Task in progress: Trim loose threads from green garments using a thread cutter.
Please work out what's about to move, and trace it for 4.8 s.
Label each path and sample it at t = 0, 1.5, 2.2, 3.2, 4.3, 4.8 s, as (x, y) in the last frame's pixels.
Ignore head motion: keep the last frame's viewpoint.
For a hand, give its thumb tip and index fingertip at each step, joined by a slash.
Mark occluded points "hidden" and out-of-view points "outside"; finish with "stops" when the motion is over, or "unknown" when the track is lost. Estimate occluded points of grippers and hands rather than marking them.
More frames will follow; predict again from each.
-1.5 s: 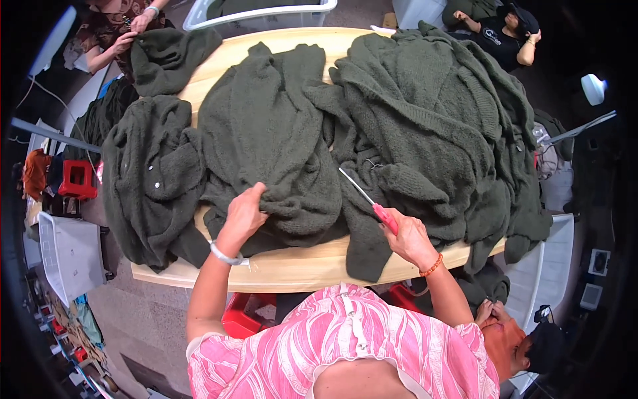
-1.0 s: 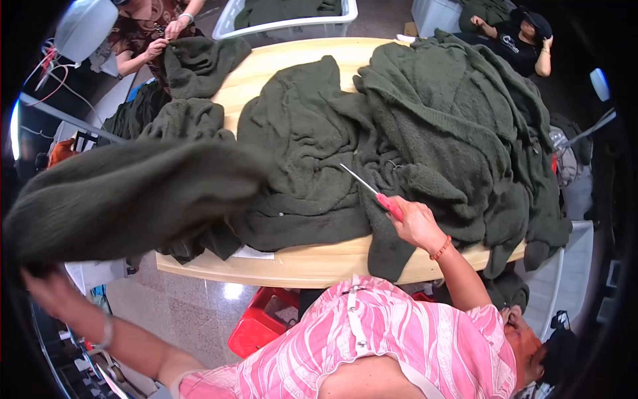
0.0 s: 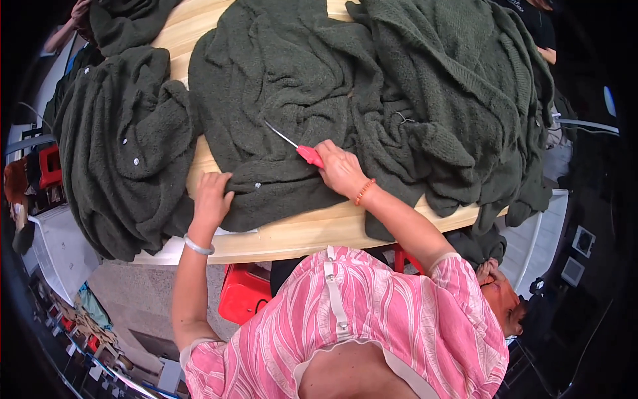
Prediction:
red-handled tool with long metal tip: (305, 153) (302, 175) (308, 175) (288, 191) (281, 197) (256, 198)
left hand: (232, 196)/(231, 175) (294, 188)/(282, 166) (292, 189)/(282, 169) (251, 201)/(231, 183) (254, 200)/(234, 184) (248, 199)/(232, 184)
right hand: (320, 166)/(318, 152) (320, 186)/(324, 172) (322, 189)/(328, 176) (302, 203)/(306, 189) (295, 210)/(306, 199) (275, 209)/(279, 194)

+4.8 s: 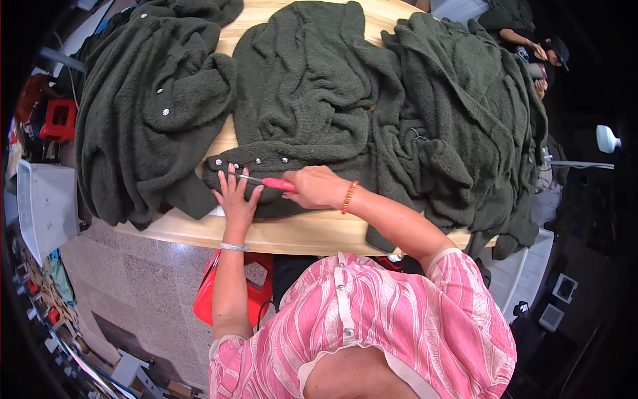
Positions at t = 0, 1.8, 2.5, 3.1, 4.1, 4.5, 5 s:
red-handled tool with long metal tip: (271, 183) (243, 116) (329, 85) (390, 161) (380, 185) (369, 181) (366, 178)
dark green knit cardigan: (304, 108) (313, 114) (301, 121) (297, 106) (303, 106) (295, 110) (297, 106)
left hand: (256, 189)/(244, 170) (331, 231)/(324, 207) (293, 242)/(282, 226) (303, 125)/(305, 112) (308, 135)/(303, 113) (302, 152)/(302, 140) (298, 150)/(298, 141)
right hand: (288, 196)/(293, 184) (258, 133)/(258, 109) (329, 109)/(328, 95) (392, 178)/(393, 159) (387, 200)/(389, 187) (379, 197)/(380, 185) (378, 194)/(379, 184)

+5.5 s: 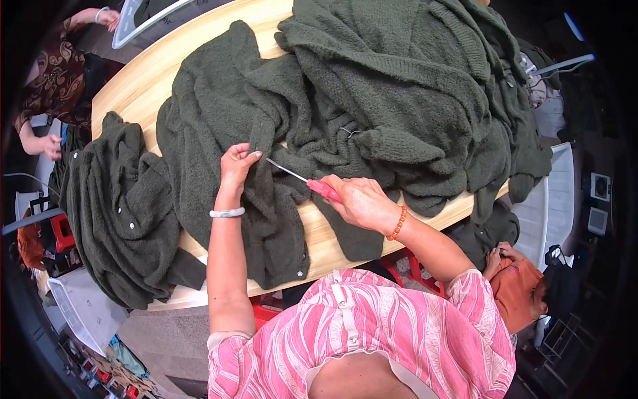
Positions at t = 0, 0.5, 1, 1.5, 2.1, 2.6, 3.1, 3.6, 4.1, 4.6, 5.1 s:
red-handled tool with long metal tip: (315, 187) (303, 188) (313, 162) (310, 156) (313, 205) (321, 232) (340, 210) (346, 200) (312, 192) (357, 187) (477, 193)
dark green knit cardigan: (231, 148) (232, 144) (231, 140) (234, 139) (233, 162) (230, 183) (237, 183) (208, 204) (125, 288) (177, 202) (177, 202)
pile of dark green cardigans: (409, 100) (409, 100) (409, 100) (409, 100) (409, 100) (409, 100) (409, 100) (409, 100) (409, 100) (409, 100) (444, 95)
left hand: (257, 152)/(250, 145) (257, 162)/(257, 159) (264, 131)/(262, 129) (261, 142)/(262, 136) (260, 170)/(250, 159) (269, 213)/(265, 205) (245, 259)/(243, 261) (183, 312)/(173, 306) unknown
right hand: (329, 199)/(333, 187) (318, 204)/(325, 192) (325, 179)/(329, 166) (321, 173)/(329, 165) (328, 221)/(330, 208) (334, 245)/(337, 229) (352, 224)/(353, 210) (355, 216)/(354, 202) (324, 209)/(324, 196) (360, 206)/(364, 191) (469, 202)/(477, 194)

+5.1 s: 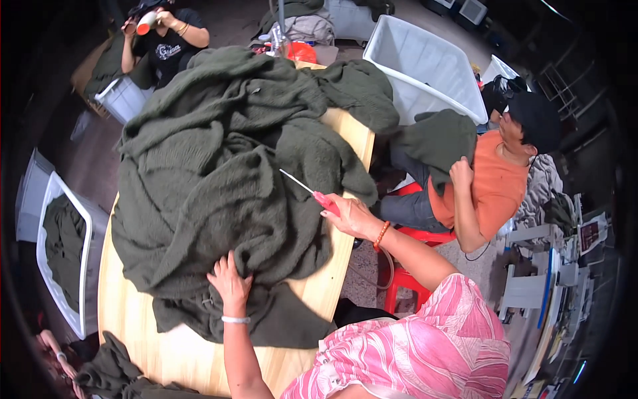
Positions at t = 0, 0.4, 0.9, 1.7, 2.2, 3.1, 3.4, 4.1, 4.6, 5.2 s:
red-handled tool with long metal tip: (322, 199) (327, 202) (365, 165) (267, 60) (278, 77) (300, 109) (305, 105) (281, 194) (280, 212) (198, 238)
pile of dark green cardigans: (229, 180) (232, 180) (217, 183) (230, 144) (227, 160) (214, 219) (220, 200) stops
dark green knit cardigan: hidden hidden hidden hidden hidden (224, 315) (225, 316) (157, 301) (176, 248) (169, 263)
left hand: (250, 278)/(229, 252) (229, 311)/(210, 291) (209, 315)/(192, 304) (156, 197)/(137, 188) (160, 212)/(152, 205) (201, 309)/(168, 316) (236, 353)/(214, 355) (17, 208)/(22, 188) (211, 290)/(172, 297) (160, 342)/(164, 337)
right hand: (324, 215)/(324, 199) (330, 216)/(331, 204) (362, 177)/(362, 165) (269, 65)/(271, 64) (252, 111)/(250, 111) (290, 112)/(292, 114) (307, 116)/(304, 106) (279, 214)/(295, 215) (290, 215)/(298, 208) (222, 250)/(215, 236)

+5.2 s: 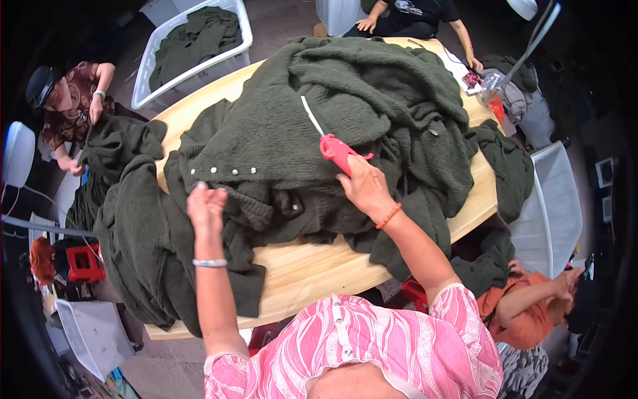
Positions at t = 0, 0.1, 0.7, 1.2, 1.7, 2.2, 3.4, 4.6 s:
red-handled tool with long metal tip: (334, 150) (342, 153) (332, 200) (294, 204) (299, 201) (297, 204) (296, 200) (464, 111)
dark green knit cardigan: (279, 140) (269, 140) (268, 142) (261, 144) (260, 141) (264, 139) (268, 143) (327, 154)
left hand: (199, 184)/(205, 183) (227, 190)/(237, 191) (239, 170)/(242, 168) (252, 180)/(248, 177) (236, 171)/(234, 168) (208, 176)/(220, 169) (251, 181)/(248, 179) (247, 213)/(247, 191)
right hand: (341, 177)/(348, 162) (348, 180)/(358, 169) (346, 211)/(343, 196) (312, 219)/(309, 204) (317, 212)/(312, 200) (316, 215)/(307, 200) (311, 216)/(313, 201) (475, 193)/(449, 144)

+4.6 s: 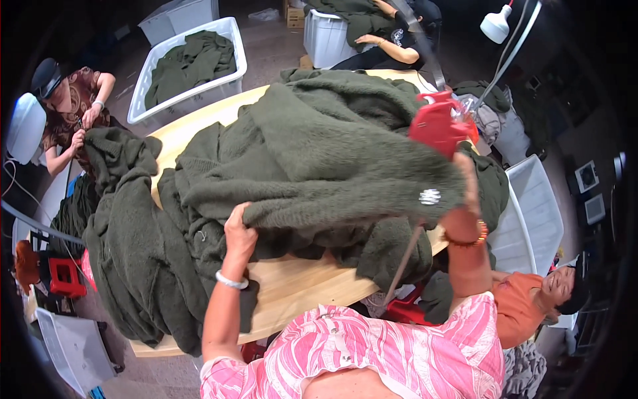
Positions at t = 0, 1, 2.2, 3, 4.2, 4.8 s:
red-handled tool with long metal tip: (437, 122) (412, 185) (358, 262) (358, 266) (349, 277) (391, 229)
dark green knit cardigan: (329, 165) (349, 166) (341, 173) (338, 178) (344, 173) (354, 155)
left hand: (248, 223)/(249, 203) (309, 168)/(303, 142) (308, 210)/(310, 181) (278, 252)/(275, 244) (296, 230)/(289, 237) (282, 170)/(281, 164)
right hand: (449, 180)/(427, 147) (417, 194)/(427, 191) (367, 275)/(370, 267) (368, 276)/(367, 265) (363, 287)/(361, 275) (400, 242)/(399, 226)

